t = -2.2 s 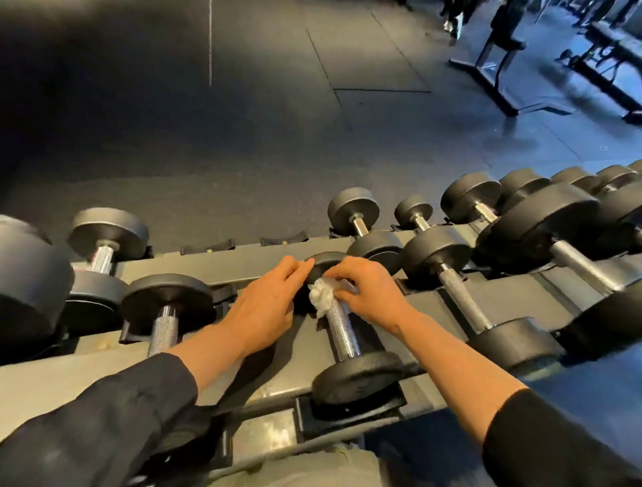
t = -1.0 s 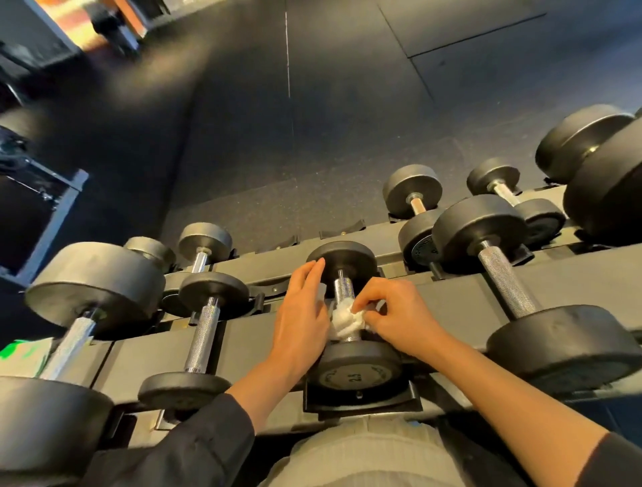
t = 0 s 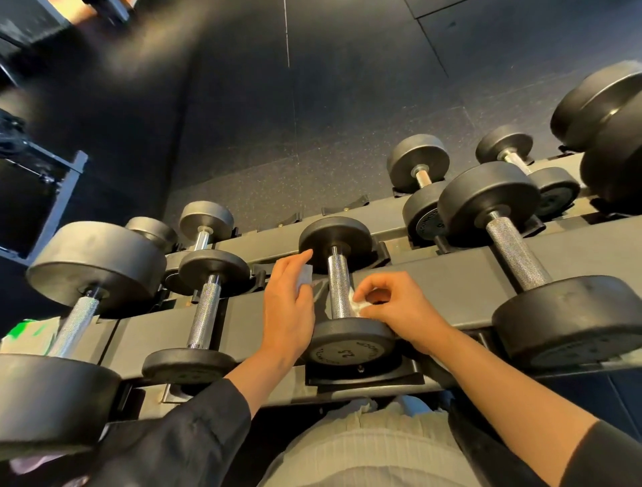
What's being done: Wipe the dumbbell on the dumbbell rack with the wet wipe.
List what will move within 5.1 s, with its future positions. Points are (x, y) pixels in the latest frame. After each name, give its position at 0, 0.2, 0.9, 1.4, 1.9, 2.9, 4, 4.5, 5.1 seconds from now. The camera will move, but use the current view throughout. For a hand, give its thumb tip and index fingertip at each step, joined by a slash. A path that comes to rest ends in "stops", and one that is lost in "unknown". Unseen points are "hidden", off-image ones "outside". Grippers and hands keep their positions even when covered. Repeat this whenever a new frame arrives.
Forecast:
crumpled white wet wipe: (359, 304) (361, 285) (327, 264) (323, 284) (357, 282) (483, 232) (511, 253) (510, 247) (523, 219)
small folded white wipe: (305, 274) (304, 276) (292, 274) (301, 288) (314, 271) (453, 239) (470, 244) (465, 243) (492, 248)
left hand: (304, 278)/(312, 249) (303, 279)/(311, 251) (292, 280)/(292, 246) (298, 291)/(297, 254) (313, 272)/(314, 234) (457, 241)/(452, 191) (467, 246)/(454, 190) (464, 243)/(457, 193) (494, 244)/(472, 196)
right hand: (358, 311)/(353, 301) (362, 285)/(358, 272) (336, 267)/(325, 259) (332, 286)/(319, 283) (374, 275)/(347, 285) (494, 231)/(467, 226) (533, 248)/(504, 252) (527, 249)/(509, 247) (533, 225)/(520, 213)

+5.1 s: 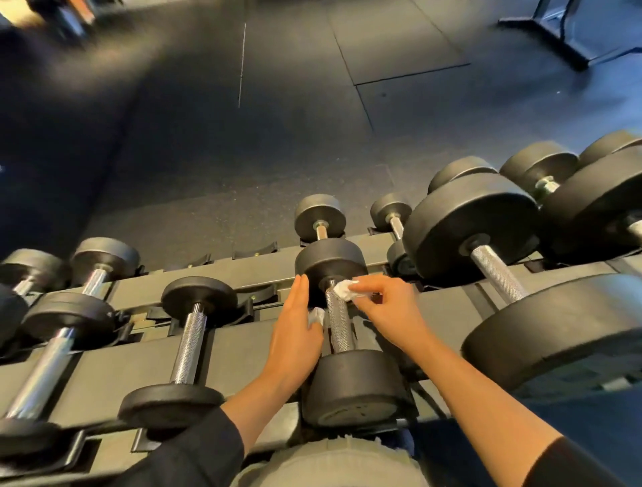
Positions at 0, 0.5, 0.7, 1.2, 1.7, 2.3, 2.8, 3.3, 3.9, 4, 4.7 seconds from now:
crumpled white wet wipe: (347, 290) (353, 318) (355, 339) (354, 305) (357, 339) (322, 312) (319, 297) (371, 288) (471, 253) (472, 253) (474, 269)
small folded white wipe: (316, 316) (321, 313) (337, 310) (330, 310) (332, 310) (290, 304) (298, 306) (318, 283) (445, 252) (445, 253) hidden
left hand: (318, 312)/(305, 269) (321, 314)/(314, 272) (340, 307)/(332, 269) (332, 315)/(331, 273) (334, 311)/(332, 271) (294, 299)/(290, 268) (301, 307)/(294, 270) (318, 283)/(317, 245) (444, 252)/(433, 206) (444, 256)/(435, 207) (440, 261)/(430, 206)
right hand: (354, 297)/(346, 285) (356, 327)/(350, 321) (365, 345)/(363, 346) (357, 319)/(349, 290) (360, 341)/(357, 341) (334, 318)/(317, 311) (330, 322)/(316, 311) (408, 284)/(383, 276) (488, 241)/(468, 240) (486, 253)/(465, 249) (488, 263)/(459, 266)

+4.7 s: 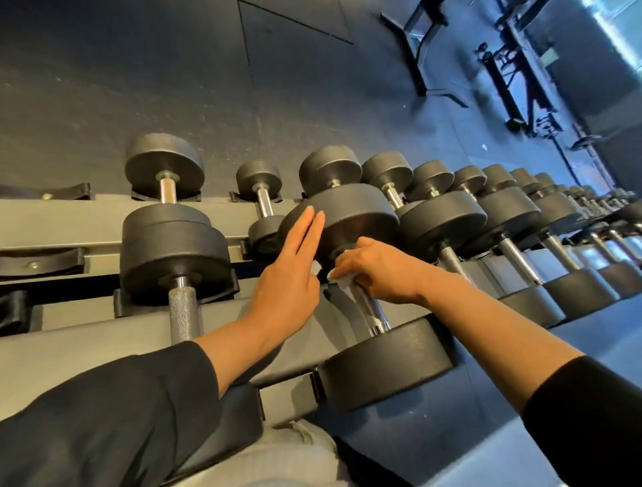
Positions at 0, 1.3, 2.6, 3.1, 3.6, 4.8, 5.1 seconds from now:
crumpled white wet wipe: (341, 279) (350, 300) (393, 266) (368, 273) (374, 281) (444, 245) (478, 235)
small folded white wipe: hidden hidden (362, 267) (378, 275) (370, 273) (428, 239) (449, 247)
left hand: (315, 271)/(318, 212) (312, 290)/(328, 233) (366, 262)/(367, 211) (383, 266)/(379, 222) (374, 265)/(370, 224) (436, 239)/(446, 207) (460, 250)/(471, 217)
right hand: (355, 276)/(328, 273) (379, 311)/(369, 306) (393, 271)/(389, 261) (370, 272)/(367, 265) (373, 285)/(376, 278) (445, 251)/(442, 239) (480, 237)/(473, 222)

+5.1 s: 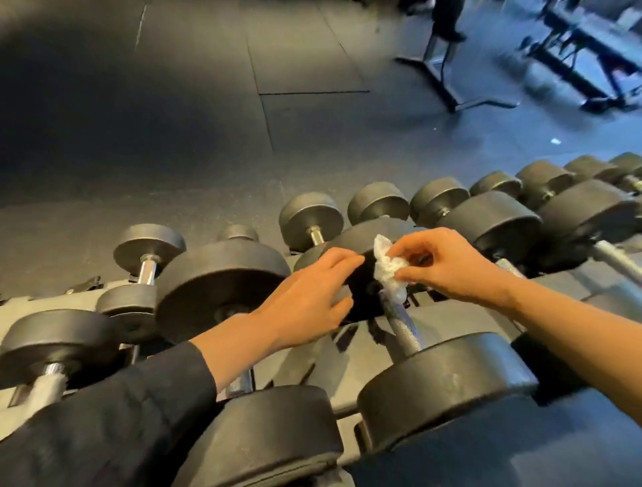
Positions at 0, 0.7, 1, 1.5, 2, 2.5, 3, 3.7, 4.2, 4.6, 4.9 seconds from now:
crumpled white wet wipe: (389, 269) (374, 294) (368, 304) (382, 297) (407, 334) (404, 292) (425, 325) (410, 302) (419, 314) (417, 330) (418, 337)
small folded white wipe: (341, 293) (326, 309) hidden hidden hidden hidden (391, 299) (413, 310) stops
left hand: (356, 295)/(368, 249) (332, 316)/(336, 252) (337, 319)/(335, 254) (341, 319)/(341, 255) (350, 317)/(358, 253) (377, 294)/(386, 232) (399, 289)/(380, 235) (422, 298)/(402, 253) (415, 306)/(397, 258) (412, 306)/(393, 257) (415, 302)/(399, 255)
right hand: (392, 272)/(380, 255) (394, 303)/(377, 293) (385, 311)/(369, 301) (397, 302)/(386, 296) (413, 342)/(404, 331) (411, 292)/(396, 284) (428, 334)/(424, 327) (411, 305)/(404, 295) (420, 312)/(419, 316) (420, 333)/(401, 320) (421, 339)/(406, 338)

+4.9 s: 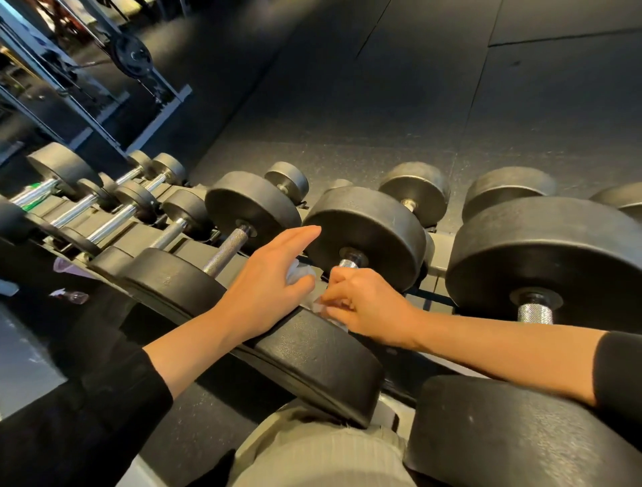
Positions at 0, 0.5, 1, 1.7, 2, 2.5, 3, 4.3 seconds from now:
crumpled white wet wipe: (323, 307) (413, 249) (483, 279) (492, 382) (517, 301) (527, 369) (557, 316) (563, 344)
small folded white wipe: (300, 272) (352, 256) (425, 282) hidden hidden hidden (517, 303) (509, 316)
left hand: (313, 268)/(324, 220) (371, 256)/(395, 227) (437, 288)/(472, 233) (428, 305)/(462, 244) (434, 306)/(466, 240) (435, 303)/(474, 242) (546, 312)/(574, 226) (547, 317)/(532, 257)
right hand: (318, 308)/(314, 302) (416, 251)/(405, 239) (493, 283)/(479, 273) (509, 394)/(501, 385) (544, 321)/(527, 300) (548, 378)/(530, 364) (563, 320)/(552, 308) (564, 339)/(549, 321)

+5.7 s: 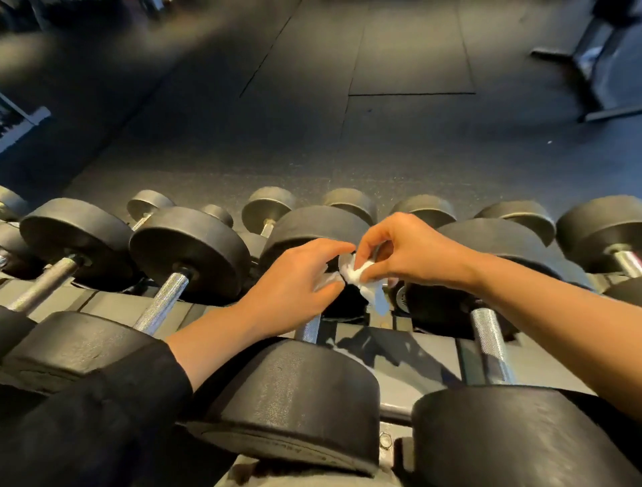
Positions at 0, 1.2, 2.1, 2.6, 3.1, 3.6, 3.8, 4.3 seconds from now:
crumpled white wet wipe: (363, 278) (476, 389) (489, 366) (517, 311) (503, 336) (540, 348) (512, 349) (543, 379)
small folded white wipe: (328, 279) hidden hidden hidden hidden (501, 329) (496, 328) (496, 330)
left hand: (345, 279)/(357, 242) (424, 318)/(442, 258) (427, 323)/(446, 260) (471, 318)/(487, 258) (504, 318)/(491, 275) (541, 325)/(512, 287) (530, 324)/(512, 291) (521, 327)/(514, 293)
right hand: (359, 277)/(354, 270) (495, 384)/(478, 379) (509, 371)/(496, 358) (534, 312)/(520, 298) (514, 345)/(503, 331) (545, 347)/(545, 350) (520, 348)/(509, 335) (536, 396)/(537, 382)

